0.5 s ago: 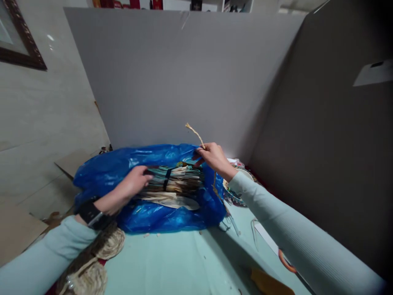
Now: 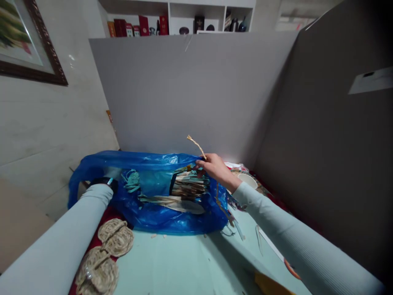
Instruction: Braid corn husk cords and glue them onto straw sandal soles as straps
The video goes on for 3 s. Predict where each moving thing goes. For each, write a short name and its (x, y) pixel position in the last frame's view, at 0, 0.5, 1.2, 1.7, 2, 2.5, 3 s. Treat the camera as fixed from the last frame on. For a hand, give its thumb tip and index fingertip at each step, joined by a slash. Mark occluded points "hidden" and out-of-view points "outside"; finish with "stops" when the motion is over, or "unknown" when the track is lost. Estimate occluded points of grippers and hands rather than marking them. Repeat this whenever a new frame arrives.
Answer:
braided corn husk cord: (204, 157) (206, 164) hidden hidden hidden hidden outside
blue plastic bag: (150, 182) (145, 189) (150, 199) stops
right hand: (192, 163)/(192, 162) (199, 167)/(197, 172) unknown

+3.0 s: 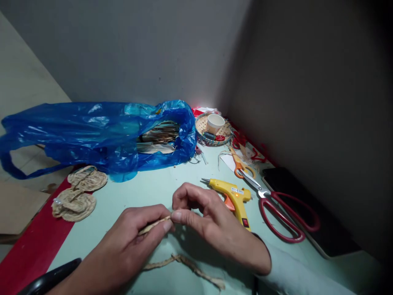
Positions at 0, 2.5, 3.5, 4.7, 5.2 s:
braided corn husk cord: (150, 264) (142, 241) (135, 267) (73, 272) (89, 271)
right hand: (172, 217)/(174, 220) (166, 210)/(172, 226) (165, 212)/(166, 226) (182, 192)/(168, 183) unknown

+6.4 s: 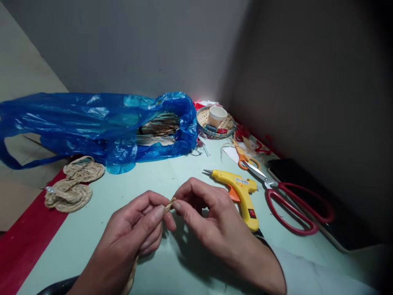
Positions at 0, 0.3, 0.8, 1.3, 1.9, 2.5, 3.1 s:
braided corn husk cord: (131, 277) (169, 208) (162, 220) (169, 209) (134, 272) (128, 273) (123, 260)
yellow glue gun: (237, 185) (237, 185) (237, 185) (237, 185) (237, 185) (231, 180) (233, 183)
left hand: (172, 202)/(173, 210) (171, 206)/(170, 215) (170, 206)/(163, 215) (172, 207)/(168, 207) (173, 206)/(173, 217) (161, 202)/(159, 213) (148, 193)/(148, 196)
right hand: (176, 203)/(179, 213) (174, 210)/(170, 220) (170, 217)/(172, 228) (177, 209)/(178, 215) (174, 206)/(179, 199) (216, 170)/(218, 178) (241, 199)/(245, 197)

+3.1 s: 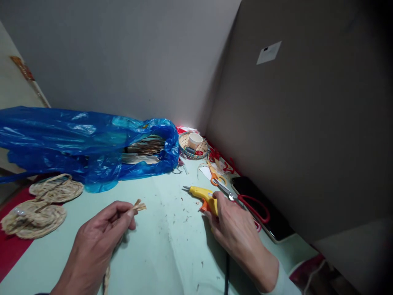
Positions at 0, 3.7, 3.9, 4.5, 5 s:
braided corn husk cord: (107, 275) (111, 222) (111, 221) (110, 222) (104, 257)
yellow glue gun: (208, 197) (199, 212) (196, 211) (187, 210) (194, 176)
left hand: (136, 208)/(133, 212) (132, 205)/(130, 208) (132, 204)/(131, 209) (132, 205)/(130, 211) (131, 201)/(128, 209)
right hand: (211, 209)/(214, 208) (191, 234)/(184, 215) (183, 234)/(176, 220) (176, 224)/(171, 228) (191, 179)/(181, 196)

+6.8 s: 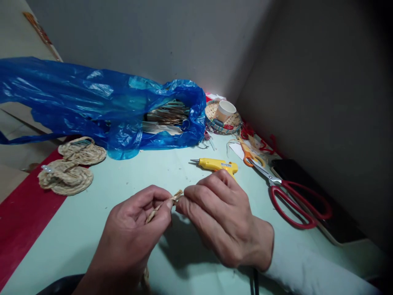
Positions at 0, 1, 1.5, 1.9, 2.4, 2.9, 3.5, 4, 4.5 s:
braided corn husk cord: (151, 216) (153, 219) (161, 214) (154, 212) (149, 247) (157, 214) (155, 213) (163, 252) (151, 258)
left hand: (178, 203)/(174, 207) (177, 210)/(185, 206) (183, 210)/(186, 212) (172, 207)/(173, 212) (176, 205)/(172, 209) (179, 209)/(179, 214) (179, 206)/(173, 217) (184, 202)/(183, 206) (178, 201)/(174, 215)
right hand: (188, 210)/(179, 210) (180, 198)/(179, 199) (185, 189)/(191, 212) (183, 205)/(180, 210) (190, 222)/(178, 226) (183, 211)/(187, 222) (198, 196)/(189, 219) (184, 196)/(202, 222) (223, 152)/(198, 182)

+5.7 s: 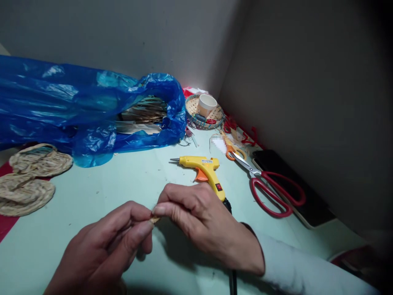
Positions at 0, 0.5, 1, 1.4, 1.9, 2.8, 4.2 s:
braided corn husk cord: (154, 220) (142, 213) (141, 211) (140, 210) (130, 224) (107, 282) (114, 229)
right hand: (154, 206)/(167, 226) (192, 151)/(188, 167) (168, 181)/(195, 206) (168, 182)/(167, 195) (171, 181)/(168, 186) (168, 194)/(158, 185) (155, 198)/(160, 208)

